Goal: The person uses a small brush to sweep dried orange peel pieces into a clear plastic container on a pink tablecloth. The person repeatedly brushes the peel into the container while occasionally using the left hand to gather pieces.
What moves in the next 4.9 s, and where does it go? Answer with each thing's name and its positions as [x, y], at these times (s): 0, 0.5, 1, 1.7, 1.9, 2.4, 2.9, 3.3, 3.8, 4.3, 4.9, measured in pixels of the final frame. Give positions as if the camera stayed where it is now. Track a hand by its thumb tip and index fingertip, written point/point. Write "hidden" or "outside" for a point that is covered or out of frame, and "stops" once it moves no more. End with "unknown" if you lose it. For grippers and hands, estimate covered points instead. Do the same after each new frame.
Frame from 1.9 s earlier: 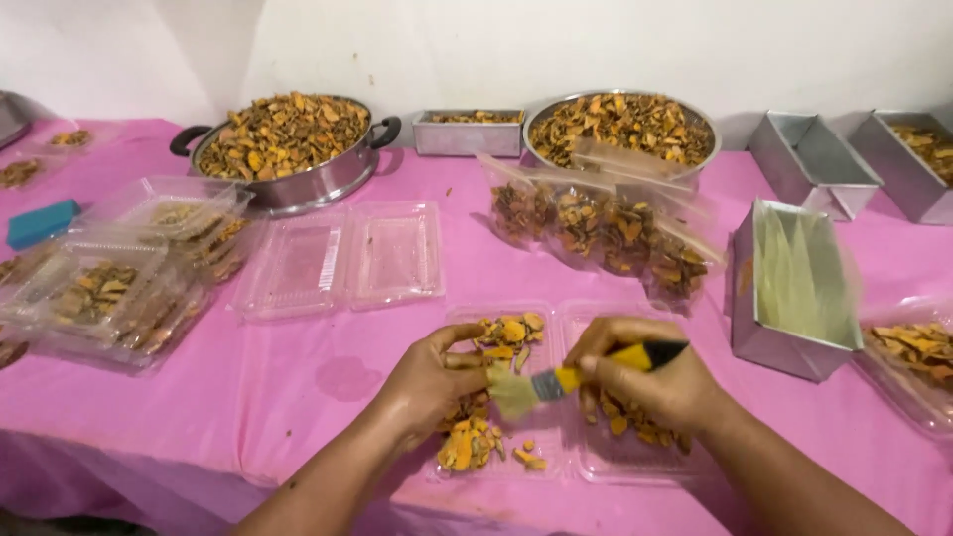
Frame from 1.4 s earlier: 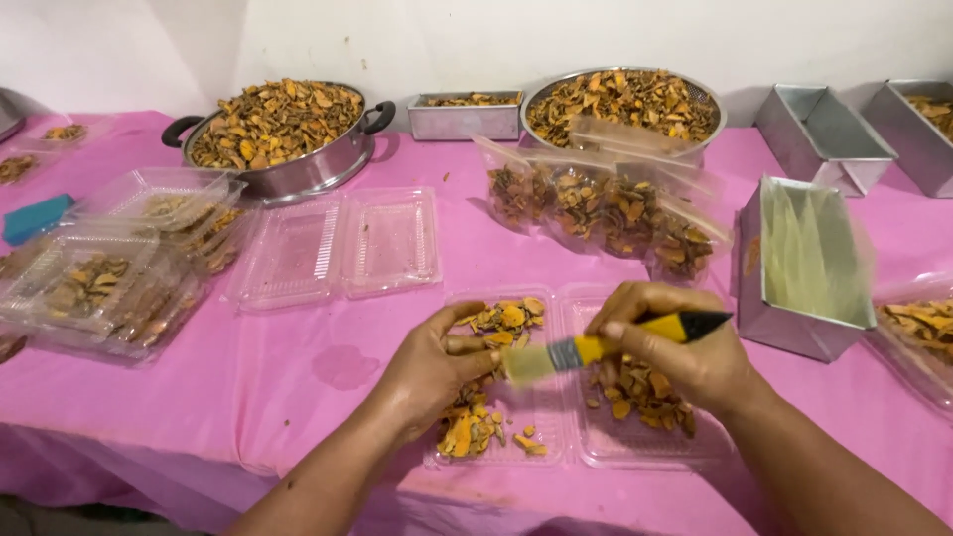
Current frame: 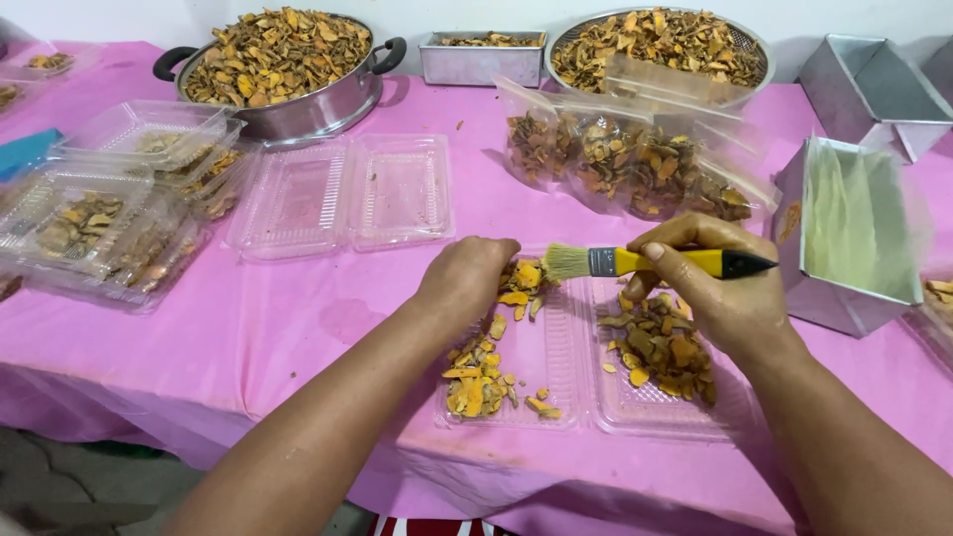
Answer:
yellow-handled paintbrush: [655, 262] [657, 262] [654, 265] [638, 297] [625, 309] [653, 268] [650, 270] [653, 274] [630, 303] [652, 272] [652, 273]
left hand: [481, 283]/[497, 281] [488, 272]/[522, 241] [483, 347]/[488, 356] [512, 310]/[516, 297] [513, 306]/[515, 293] [471, 313]/[495, 312] [483, 369]/[498, 379] [511, 337]/[516, 338] [509, 313]/[511, 304] [478, 290]/[496, 287] [525, 428]/[521, 434]
right hand: [642, 248]/[637, 259] [644, 247]/[637, 254] [639, 251]/[632, 256] [627, 286]/[627, 296] [618, 299]/[621, 307] [638, 257]/[633, 262] [634, 258]/[632, 265] [639, 266]/[635, 273] [621, 292]/[621, 300] [641, 260]/[643, 268] [635, 261]/[631, 265]

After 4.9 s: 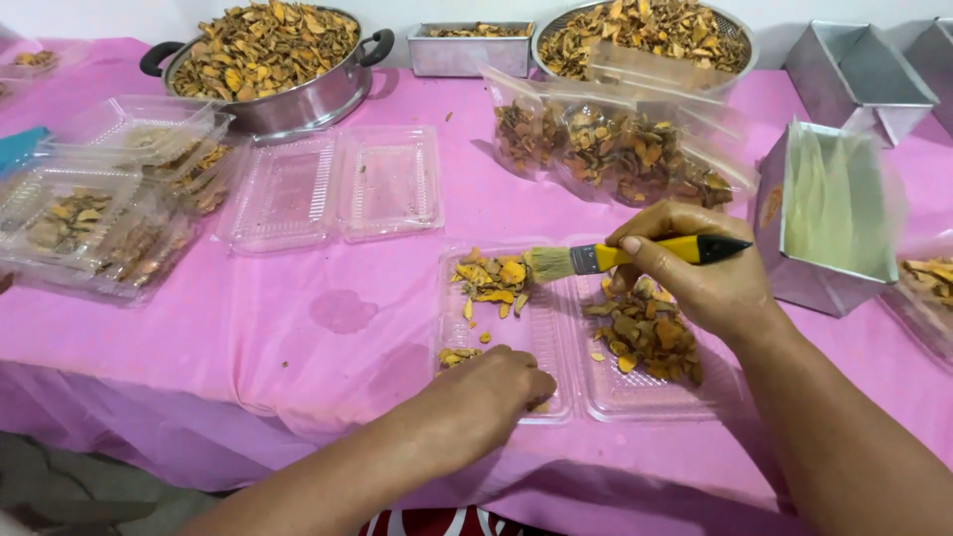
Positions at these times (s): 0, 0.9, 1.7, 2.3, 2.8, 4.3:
yellow-handled paintbrush: [636, 255] [624, 271] [638, 251] [639, 252] [636, 255] [594, 324]
left hand: [515, 410]/[512, 416] [510, 314]/[510, 297] [500, 261]/[504, 251] [474, 375]/[485, 375] [489, 373]/[485, 382] [489, 319]/[491, 299]
right hand: [618, 243]/[616, 247] [619, 267]/[616, 278] [619, 241]/[621, 241] [622, 244]/[621, 243] [620, 247]/[621, 248] [575, 324]/[583, 338]

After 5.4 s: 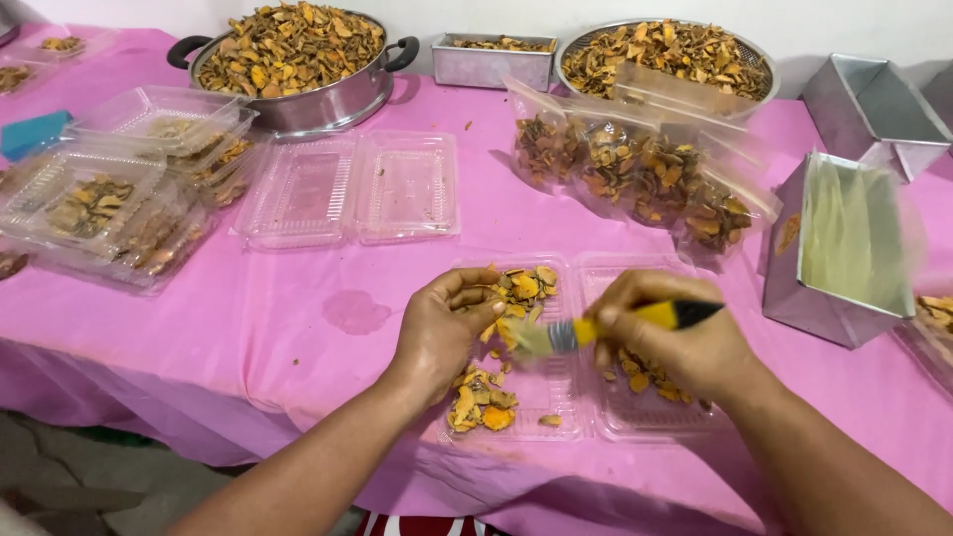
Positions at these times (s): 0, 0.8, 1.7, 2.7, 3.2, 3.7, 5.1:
yellow-handled paintbrush: [614, 326] [647, 281] [650, 280] [648, 283] [618, 346] [625, 320] [636, 343]
small handful of dried orange peel pieces: hidden hidden hidden [511, 378] [492, 352] [507, 340] [508, 300]
left hand: [502, 306]/[494, 275] [497, 279]/[504, 252] [456, 385]/[487, 387] [507, 376]/[513, 388] [503, 331]/[501, 318] [502, 339]/[495, 321] [496, 299]/[487, 285]
right hand: [602, 319]/[609, 333] [632, 270]/[631, 269] [633, 266]/[630, 272] [631, 271]/[628, 275] [605, 344]/[607, 354] [619, 315]/[612, 329] [630, 338]/[623, 345]

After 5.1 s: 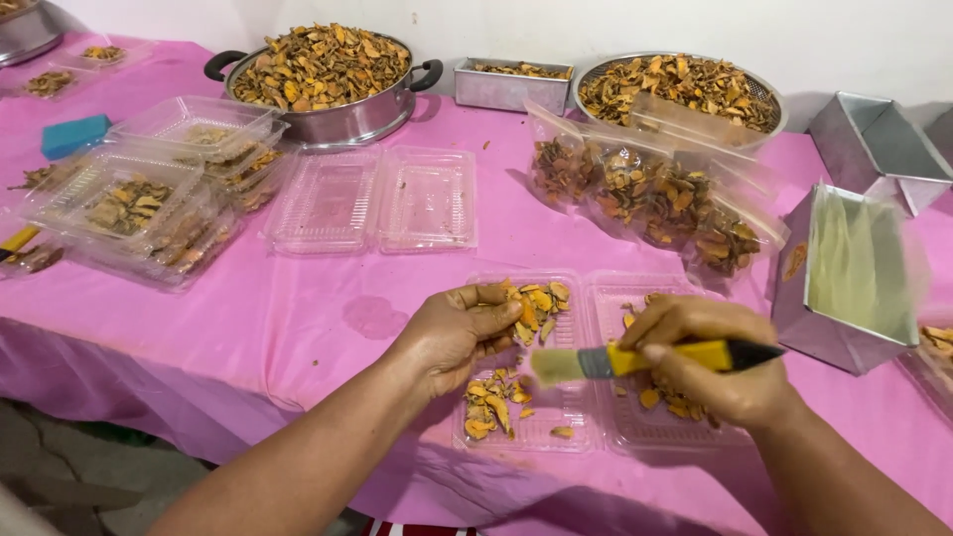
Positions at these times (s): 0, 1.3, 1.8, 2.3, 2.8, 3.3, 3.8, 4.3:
yellow-handled paintbrush: [652, 359] [660, 316] [690, 293] [701, 288] [647, 331] [641, 332] [634, 333] [655, 327]
small handful of dried orange peel pieces: [524, 314] [534, 332] hidden hidden hidden hidden hidden hidden
left hand: [513, 313]/[505, 298] [527, 327]/[528, 318] [513, 315]/[528, 320] [514, 323]/[520, 325] [501, 411]/[509, 414] [503, 424]/[517, 434] [492, 419]/[518, 421] [533, 388]/[528, 391]
right hand: [646, 353]/[639, 360] [651, 296]/[644, 304] [680, 272]/[677, 280] [690, 268]/[686, 277] [626, 318]/[627, 327] [619, 322]/[622, 332] [617, 325]/[618, 334] [642, 312]/[630, 315]

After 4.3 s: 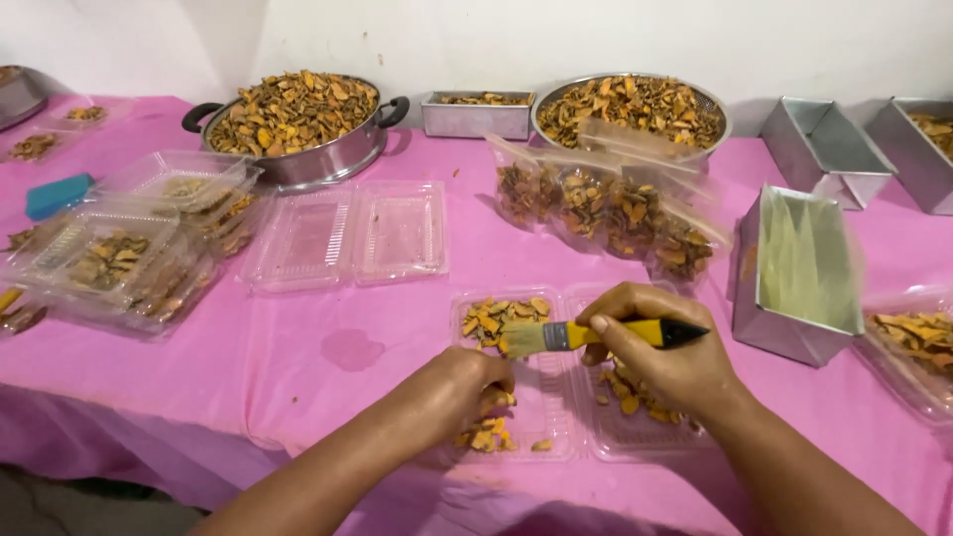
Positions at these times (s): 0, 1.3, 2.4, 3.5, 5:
yellow-handled paintbrush: [603, 335] [608, 349] [607, 353] [621, 349] [611, 331]
small handful of dried orange peel pieces: [499, 398] [491, 373] [507, 370] [511, 364] hidden
left hand: [507, 404]/[502, 407] [495, 349]/[499, 339] [500, 344]/[507, 338] [514, 344]/[513, 337] [474, 408]/[489, 410]
right hand: [589, 322]/[580, 326] [595, 331]/[594, 347] [585, 341]/[590, 358] [601, 330]/[603, 344] [588, 316]/[593, 325]

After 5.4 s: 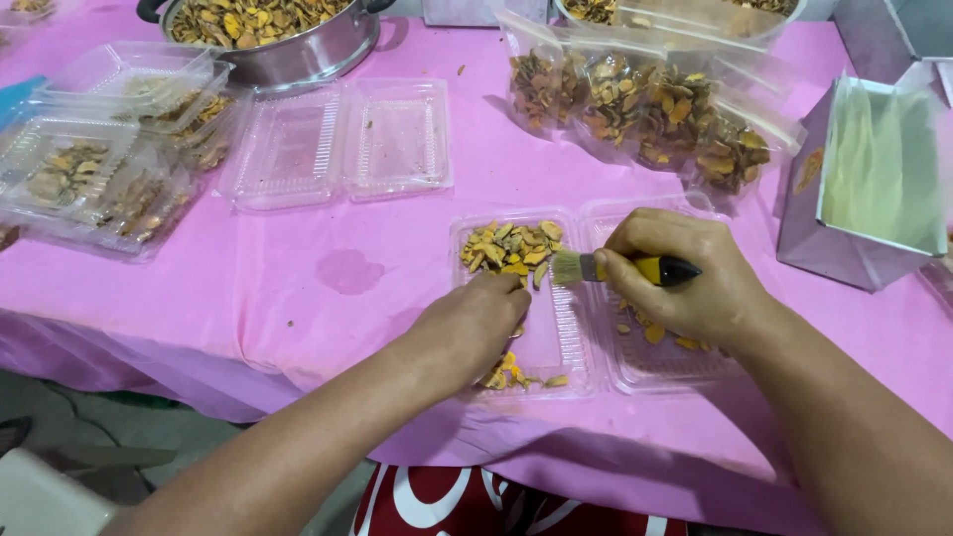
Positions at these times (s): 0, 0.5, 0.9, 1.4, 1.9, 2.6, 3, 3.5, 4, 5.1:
yellow-handled paintbrush: [627, 270] [623, 272] [619, 272] [618, 274] [615, 276] [613, 275] [615, 274] [623, 269] [622, 269] [645, 294]
small handful of dried orange peel pieces: hidden hidden hidden hidden hidden [484, 362] [488, 360] [491, 368] [496, 364] [505, 283]
left hand: [504, 329]/[515, 318] [494, 349]/[503, 345] [527, 350]/[524, 328] [525, 384]/[544, 385] [503, 369]/[492, 384] [446, 354]/[456, 373] [446, 356]/[461, 371] [468, 374]/[470, 360] [472, 371]/[476, 359] [502, 277]/[507, 248]
right hand: [599, 258]/[612, 272] [598, 260]/[610, 274] [594, 265]/[603, 272] [589, 265]/[608, 278] [588, 271]/[598, 275] [590, 271]/[599, 278] [591, 268]/[597, 277] [598, 262]/[608, 275] [596, 266]/[604, 276] [627, 275]/[628, 304]

